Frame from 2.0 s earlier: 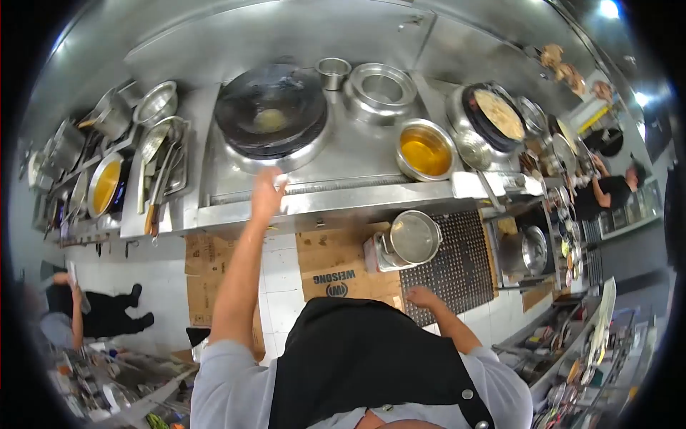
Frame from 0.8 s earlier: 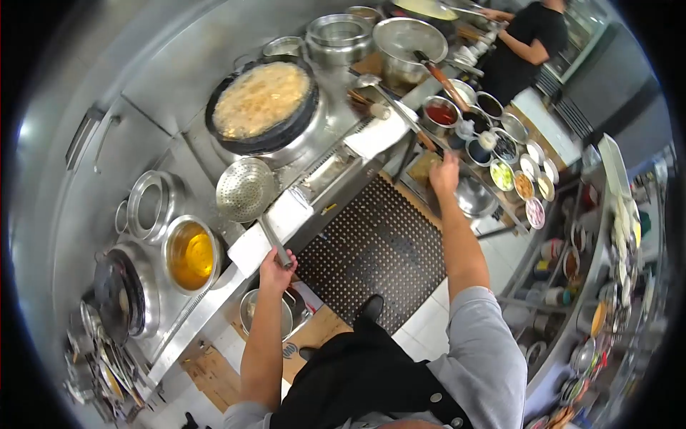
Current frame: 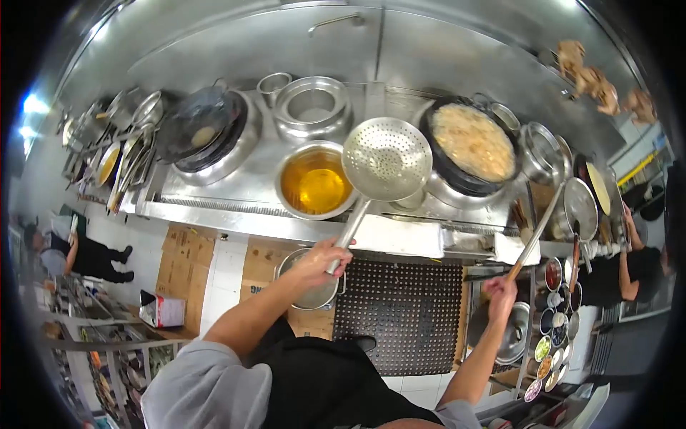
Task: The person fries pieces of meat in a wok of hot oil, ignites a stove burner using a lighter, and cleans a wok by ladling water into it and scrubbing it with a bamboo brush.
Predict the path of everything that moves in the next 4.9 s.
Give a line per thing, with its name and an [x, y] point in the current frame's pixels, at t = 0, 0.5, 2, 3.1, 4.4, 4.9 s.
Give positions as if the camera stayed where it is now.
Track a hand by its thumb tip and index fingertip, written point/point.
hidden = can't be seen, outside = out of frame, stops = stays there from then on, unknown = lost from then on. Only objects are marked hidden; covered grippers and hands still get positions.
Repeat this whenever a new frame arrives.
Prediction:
perforated steel skimmer: [385, 164] [205, 156] [170, 115] [241, 173] [246, 179] [246, 179]
steel ladle with wooden grip: [541, 225] [322, 124] [225, 111] [274, 113] [274, 185] [238, 179]
left hand: [347, 252]/[353, 241] [195, 226]/[197, 224] [159, 154]/[157, 153] [203, 213]/[208, 209] [168, 236]/[170, 239] [108, 194]/[107, 195]
right hand: [508, 273]/[504, 271] [314, 162]/[331, 147] [210, 144]/[226, 126] [267, 114]/[266, 118] [256, 226]/[264, 205] [216, 179]/[224, 169]

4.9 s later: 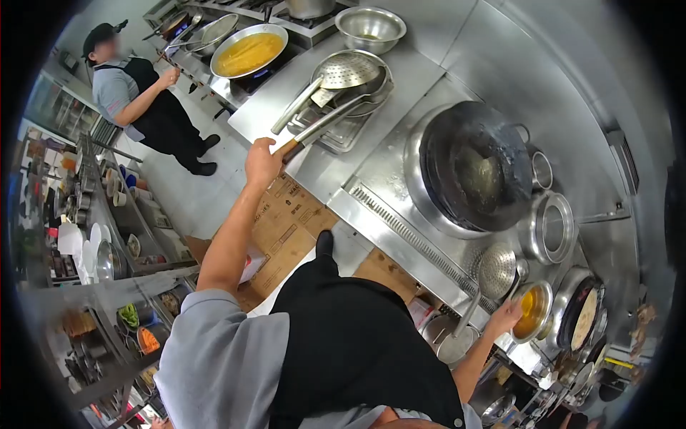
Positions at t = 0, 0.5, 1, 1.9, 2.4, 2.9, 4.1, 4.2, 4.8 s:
bamboo wok brush: hidden hidden hidden [409, 112] [476, 183] [499, 156] [515, 167] [491, 134] [493, 183]
left hand: [283, 147]/[276, 143] [294, 105]/[295, 100] [302, 102]/[302, 91] [384, 167]/[395, 138] [457, 222]/[459, 212] [453, 206]/[451, 202] [443, 180]/[441, 189] [440, 180]/[440, 191] [439, 175]/[436, 178]
right hand: [508, 298]/[518, 295] [367, 161]/[367, 157] [292, 99]/[298, 104] [402, 134]/[409, 132] [489, 191]/[493, 189] [500, 178]/[503, 172] [508, 184]/[516, 177] [485, 159]/[495, 152] [498, 193]/[498, 185]

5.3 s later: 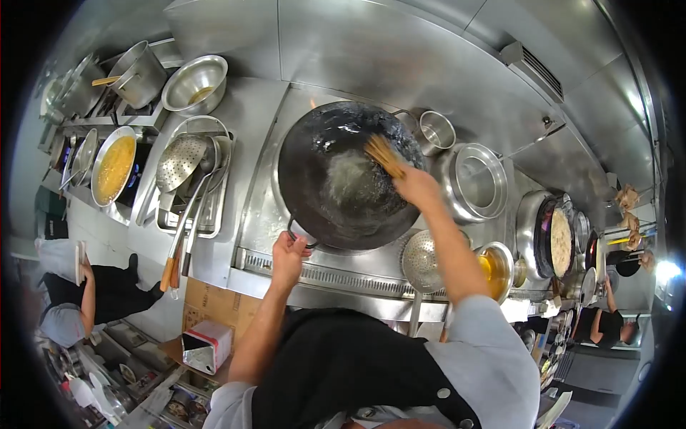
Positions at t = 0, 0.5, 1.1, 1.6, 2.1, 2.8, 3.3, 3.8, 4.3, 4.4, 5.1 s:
black wok: [352, 175] [352, 172] [354, 172] [346, 174] [357, 171] [339, 183] [351, 176] stops
steel ladle with wooden grip: [447, 322] [447, 322] [447, 322] [447, 322] [447, 322] [447, 322] [447, 322] [447, 322] [460, 300] [464, 298] [489, 215]
bamboo wok brush: [388, 160] [338, 145] [452, 166] [422, 300] [436, 313] [404, 238] [321, 300] [272, 244] stops
left hand: [305, 235]/[303, 238] [304, 233]/[302, 237] [291, 214]/[295, 221] [268, 198]/[266, 212] [282, 182]/[280, 199] [265, 206]/[266, 222] [294, 224]/[298, 236] [215, 309]/[217, 304] [326, 272]/[324, 260] [338, 259]/[335, 247] [337, 255]/[331, 255]
right hand: [393, 185]/[392, 176] [347, 174]/[352, 159] [447, 212]/[457, 199] [411, 333]/[428, 321] [426, 343]/[437, 332] [403, 270]/[409, 255] [334, 314]/[335, 296] [306, 301]/[308, 286] [442, 328]/[449, 327] [436, 327]/[443, 326] [479, 208]/[478, 214]

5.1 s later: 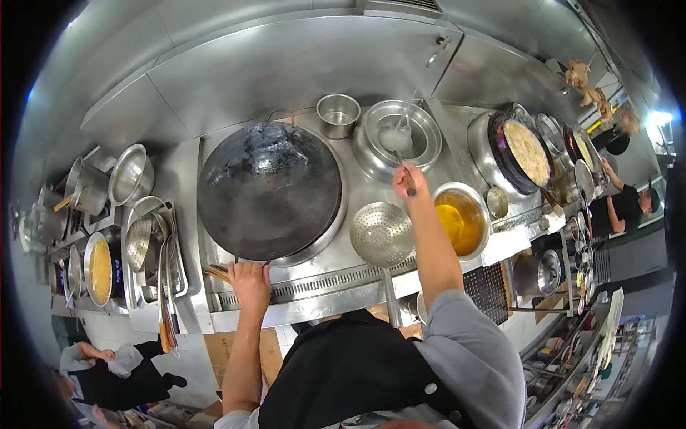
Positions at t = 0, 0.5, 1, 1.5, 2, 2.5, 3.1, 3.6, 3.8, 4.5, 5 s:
steel ladle with wooden grip: [402, 161] [357, 185] [272, 142] [398, 150] [399, 159] [345, 215] [414, 159] [404, 171] [377, 198] [414, 237] [398, 211]
bamboo wok brush: [227, 276] [227, 276] [227, 276] [227, 276] [227, 276] [227, 276] [229, 276] [216, 280] [212, 285] [212, 292] [201, 294]
left hand: [265, 266]/[259, 268] [265, 211]/[272, 211] [273, 184]/[286, 186] [247, 228]/[242, 221] [254, 272]/[247, 266] [247, 281]/[240, 275] [239, 273]/[212, 261] [222, 292]/[209, 277] [222, 296]/[212, 286] [213, 331]/[201, 324] [220, 313]/[216, 312]
right hand: [401, 159]/[402, 166] [366, 213]/[356, 211] [275, 182]/[280, 169] [387, 169]/[396, 157] [400, 166]/[399, 170] [356, 241]/[347, 239] [406, 167]/[408, 169] [410, 183]/[409, 189] [388, 217]/[385, 222] [413, 271]/[423, 251] [281, 307]/[276, 295]

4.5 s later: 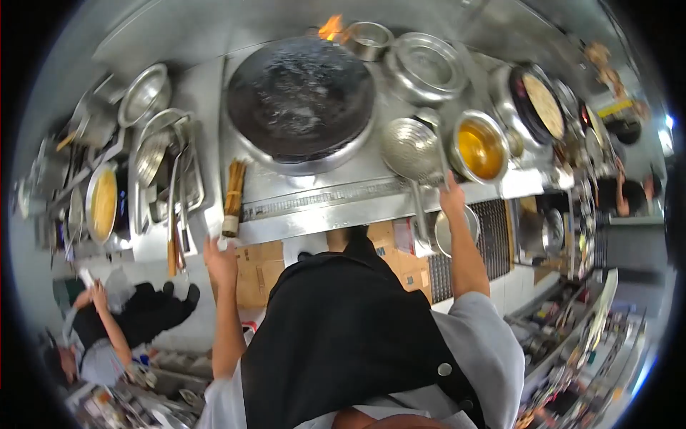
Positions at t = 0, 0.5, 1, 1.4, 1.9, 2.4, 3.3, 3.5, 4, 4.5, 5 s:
steel ladle with wooden grip: [442, 153] [431, 123] stops
bamboo wok brush: [233, 197] [222, 197] [315, 104] [295, 103] [317, 111] [312, 60] [302, 84] [324, 112] [276, 133] [363, 115] [435, 198]
left hand: [230, 242]/[216, 236] [241, 217]/[235, 219] [289, 176]/[277, 166] [288, 158]/[290, 167] [278, 153]/[283, 159] [267, 150]/[276, 157] [271, 153]/[275, 160] [271, 153]/[276, 161] [258, 150]/[270, 154] [256, 143]/[259, 148] [228, 128]/[230, 139]
right hand: [441, 185]/[450, 167] [318, 198]/[311, 187] [330, 131]/[325, 100] [309, 113]/[310, 102] [331, 111]/[329, 101] [315, 80]/[316, 68] [316, 91]/[315, 91] [342, 107]/[334, 100] [303, 138]/[296, 126] [376, 138]/[383, 117] [434, 227]/[445, 212]

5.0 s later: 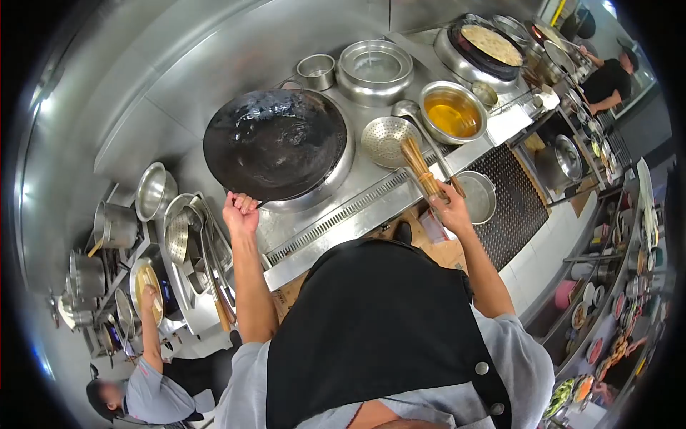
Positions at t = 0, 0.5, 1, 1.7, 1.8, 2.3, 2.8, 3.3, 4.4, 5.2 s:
black wok: [275, 145] [276, 118] [271, 132] [279, 140] [280, 139] [283, 136] [282, 134] [278, 141] stops
steel ladle with wooden grip: [432, 146] [432, 146] [432, 146] [430, 144] [431, 146] [404, 89] [391, 83] [364, 107] [390, 82] [387, 88]
bamboo wok brush: [423, 172] [385, 115] [331, 159] [377, 177] stops
left hand: [230, 187]/[234, 194] [230, 151]/[237, 160] [227, 175]/[233, 188] [265, 192]/[274, 192] [270, 192]/[279, 192] [286, 188]/[293, 190] [288, 187]/[291, 190] [291, 187]/[295, 195] [302, 182]/[298, 189] [384, 181]/[357, 174]
right hand: [431, 195]/[436, 178] [395, 128]/[397, 117] [351, 172]/[351, 159] [441, 173]/[445, 159] [450, 175]/[454, 162] [422, 112]/[425, 103] [396, 75]/[399, 78] [381, 113]/[381, 117] [385, 75]/[384, 79] [382, 105]/[380, 101]

